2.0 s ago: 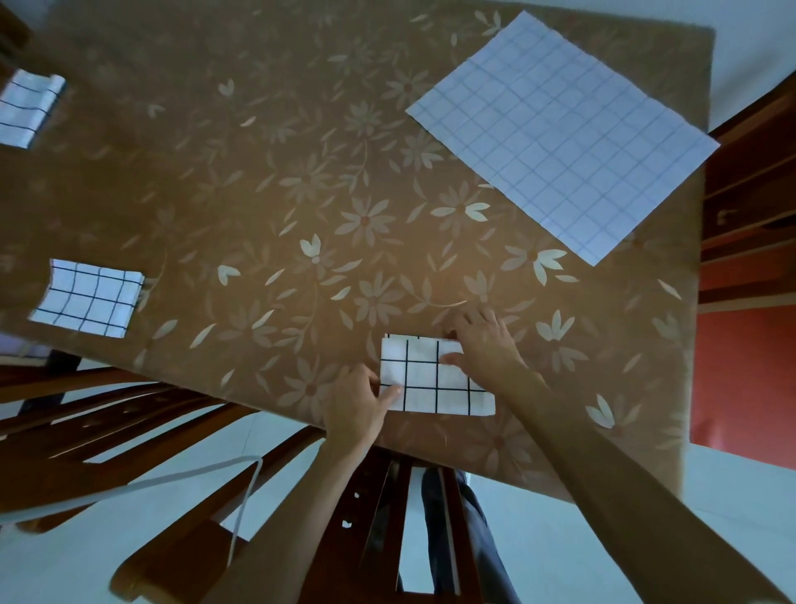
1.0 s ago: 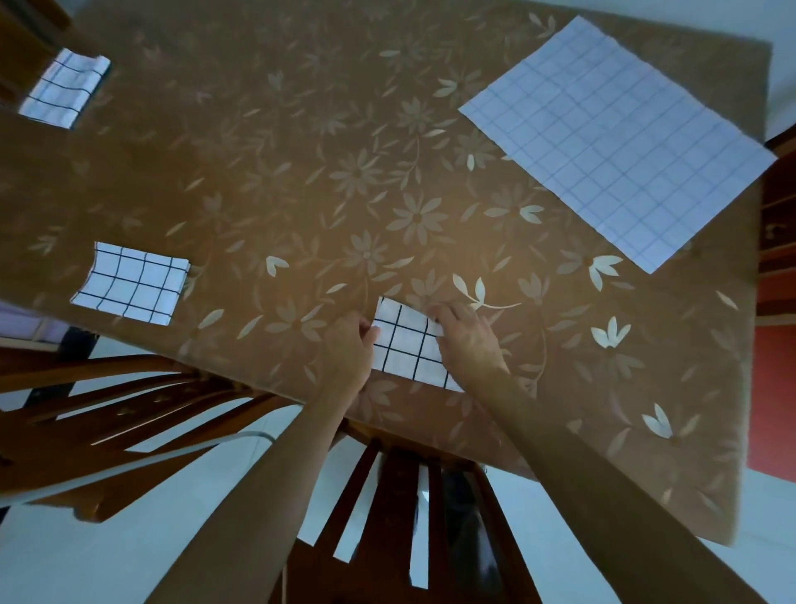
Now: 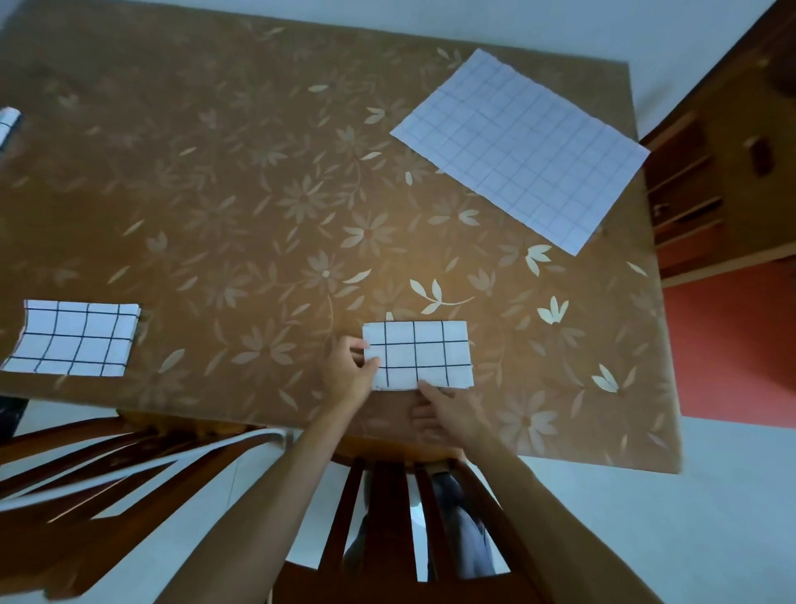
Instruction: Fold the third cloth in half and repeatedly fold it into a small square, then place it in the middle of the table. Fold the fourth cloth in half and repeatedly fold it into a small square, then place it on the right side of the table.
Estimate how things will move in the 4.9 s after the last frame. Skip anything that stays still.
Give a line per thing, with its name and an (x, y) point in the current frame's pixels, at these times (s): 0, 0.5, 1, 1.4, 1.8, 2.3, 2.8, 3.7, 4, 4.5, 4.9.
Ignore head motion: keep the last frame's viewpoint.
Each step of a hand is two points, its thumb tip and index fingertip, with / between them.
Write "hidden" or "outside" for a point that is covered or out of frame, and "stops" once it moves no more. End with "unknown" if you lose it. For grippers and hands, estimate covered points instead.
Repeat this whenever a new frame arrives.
white checked cloth: (520, 148) (520, 148) (520, 148) (520, 148) (520, 148) (520, 148) (520, 148) (529, 149) (529, 150) (552, 136) (595, 160)
left hand: (378, 357)/(367, 346) (380, 354)/(372, 341) (451, 329)/(444, 320) (669, 358)/(657, 326) outside (773, 220)/(740, 210) (704, 183)/(672, 174) (592, 226)/(563, 235) (602, 235)/(561, 218) (606, 215)/(602, 221) (638, 179)/(631, 190)
right hand: (419, 383)/(418, 400) (438, 384)/(435, 354) (532, 363)/(533, 329) outside outside outside (789, 156)/(767, 152) (658, 146)/(641, 152) (652, 143)/(641, 145) (686, 122)/(678, 122) (728, 75)/(712, 79)

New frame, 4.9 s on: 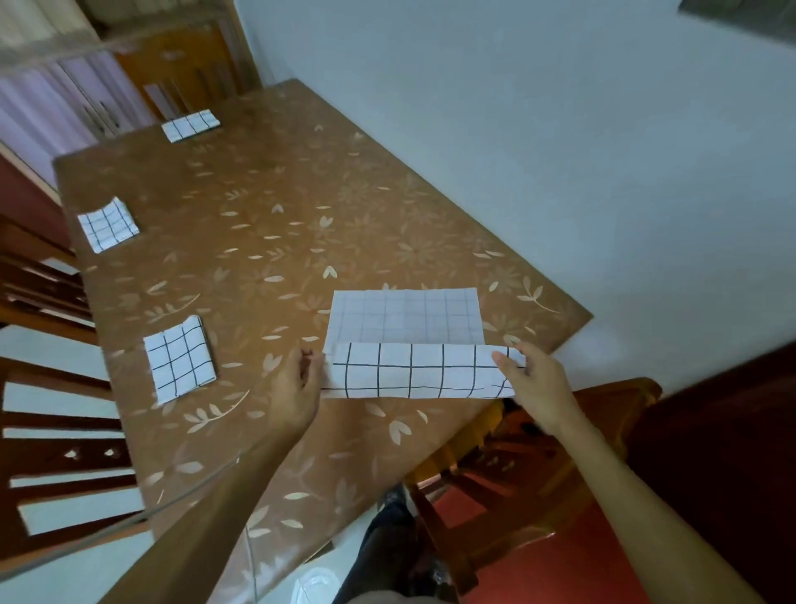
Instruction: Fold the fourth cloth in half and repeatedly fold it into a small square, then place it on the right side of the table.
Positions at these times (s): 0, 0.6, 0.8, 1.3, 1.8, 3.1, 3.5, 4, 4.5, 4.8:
white checked cloth: (410, 349) (406, 359) (408, 358) (409, 355) (404, 341) (403, 343) (397, 343) (391, 340) (357, 365) (346, 385)
left hand: (317, 355)/(318, 362) (348, 312)/(346, 316) (351, 303)/(350, 309) (357, 296)/(349, 302) (396, 311)/(393, 292) (396, 340)/(400, 320) (468, 402)/(459, 393) (431, 396)/(433, 395) (338, 390)/(342, 397) (290, 392)/(297, 395)
right hand: (497, 352)/(498, 349) (465, 307)/(469, 307) (462, 304)/(471, 307) (464, 303)/(472, 307) (421, 309)/(425, 299) (466, 362)/(492, 354) (474, 382)/(494, 377) (479, 391)/(477, 341) (435, 397)/(437, 401) (411, 410)/(405, 401)

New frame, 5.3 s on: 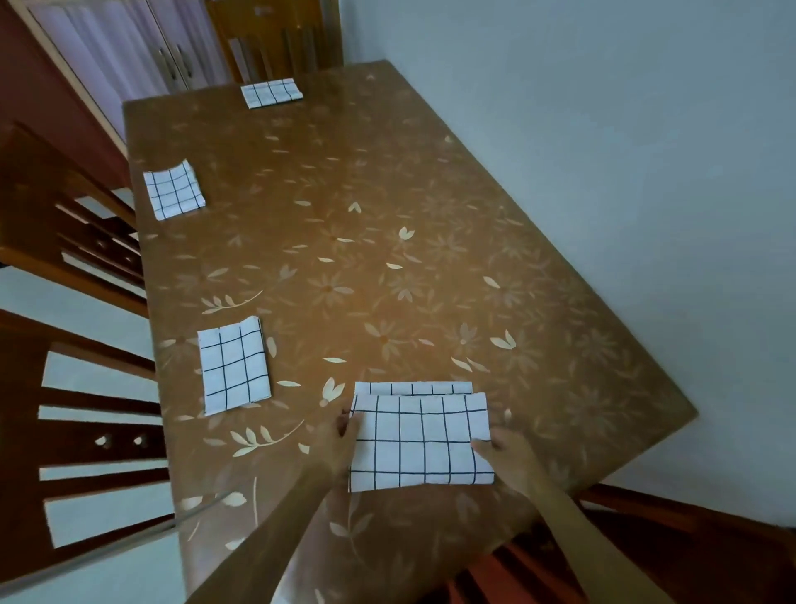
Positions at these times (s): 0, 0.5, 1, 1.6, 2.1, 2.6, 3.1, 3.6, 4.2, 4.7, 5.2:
white checked cloth: (419, 436) (417, 427) (415, 426) (417, 418) (415, 411) (419, 411) (418, 413) (425, 414) (443, 422) (483, 422) (488, 453)
left hand: (359, 413)/(361, 413) (363, 397)/(355, 380) (365, 391)/(355, 374) (371, 374)/(364, 360) (378, 370)/(368, 367) (378, 369)/(372, 354) (391, 414)/(385, 375) (384, 383)/(361, 364) (402, 394)/(402, 396) (431, 342)/(428, 367) (452, 443)/(450, 422)
right hand: (474, 444)/(467, 446) (464, 417)/(485, 434) (467, 425)/(477, 416) (464, 423)/(477, 416) (465, 428)/(473, 390) (387, 414)/(399, 381) (414, 414)/(427, 382) (408, 431)/(416, 404) (427, 480)/(435, 433) (496, 416)/(488, 399) (513, 439)/(510, 425)

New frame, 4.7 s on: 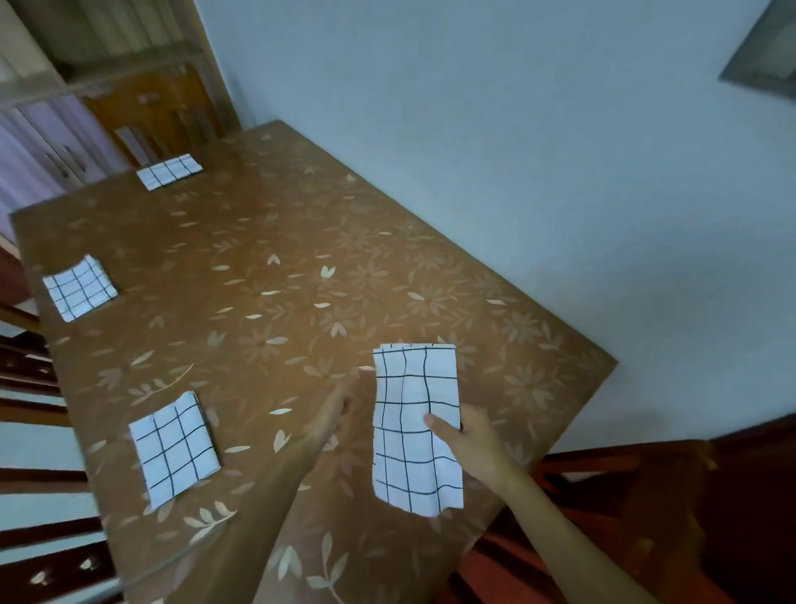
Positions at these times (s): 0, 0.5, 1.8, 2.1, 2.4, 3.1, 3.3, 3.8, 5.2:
white checked cloth: (417, 426) (436, 455) (439, 449) (462, 431) (490, 437) (504, 438) stops
left hand: (351, 366)/(362, 390) (402, 455)/(400, 437) (414, 443)/(408, 428) (448, 424)/(439, 423) (465, 435)/(463, 412) (478, 461)/(477, 429) (489, 467)/(486, 436) (493, 466)/(491, 433) (198, 554)/(159, 526)
right hand: (428, 416)/(419, 403) (455, 433)/(451, 421) (456, 421)/(456, 395) (484, 404)/(488, 408) (515, 406)/(516, 406) (490, 437)/(499, 418) (499, 439)/(508, 424) (500, 442)/(511, 427) (267, 521)/(263, 473)

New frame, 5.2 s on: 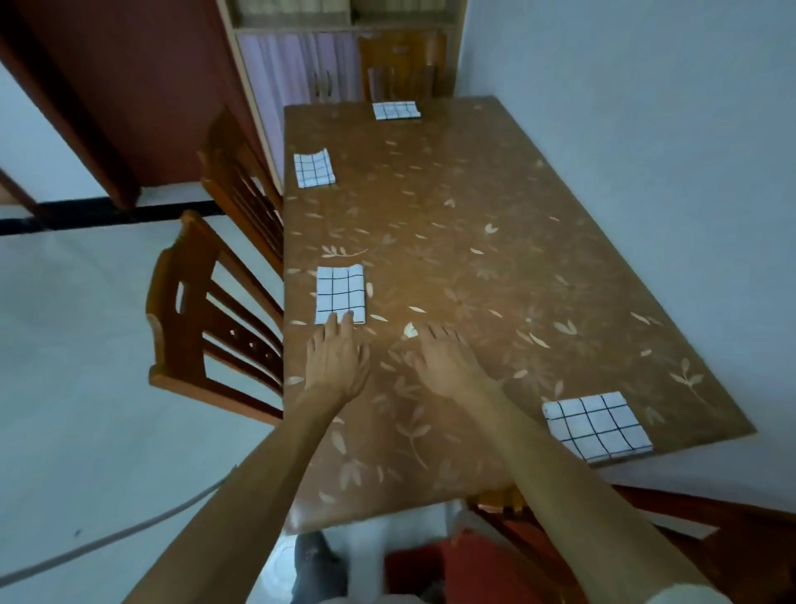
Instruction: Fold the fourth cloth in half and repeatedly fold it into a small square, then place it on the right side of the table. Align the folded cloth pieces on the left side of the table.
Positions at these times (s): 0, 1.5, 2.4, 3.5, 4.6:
white checked cloth: (341, 294) (328, 298) (310, 296) (319, 299) (319, 299)
left hand: (365, 341)/(346, 315) (315, 327)/(310, 315) (276, 327)/(275, 323) (69, 251)/(77, 252) (190, 99)/(189, 107)
right hand: (409, 350)/(416, 322) (333, 318)/(334, 304) (311, 314)/(315, 298) (132, 238)/(153, 234) (229, 133)/(243, 142)

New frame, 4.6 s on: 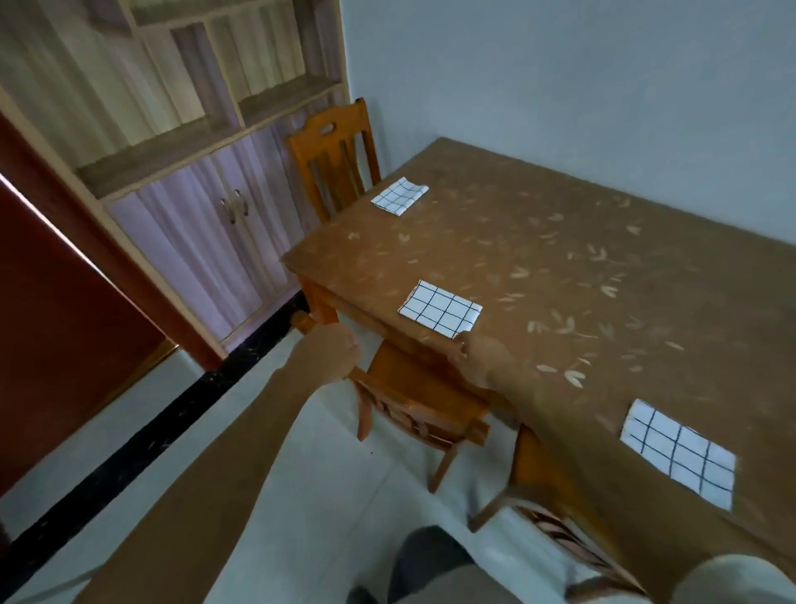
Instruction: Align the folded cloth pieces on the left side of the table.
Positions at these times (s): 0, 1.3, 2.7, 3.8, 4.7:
white checked cloth: (440, 309) (441, 317) (436, 326) (455, 333) (455, 333)
left hand: (354, 345)/(352, 356) (425, 313)/(438, 296) (426, 299)/(434, 288) (306, 202)/(314, 194) (377, 194)/(380, 188)
right hand: (454, 350)/(457, 346) (449, 324)/(463, 302) (448, 321)/(463, 299) (339, 222)/(357, 214) (390, 201)/(403, 196)

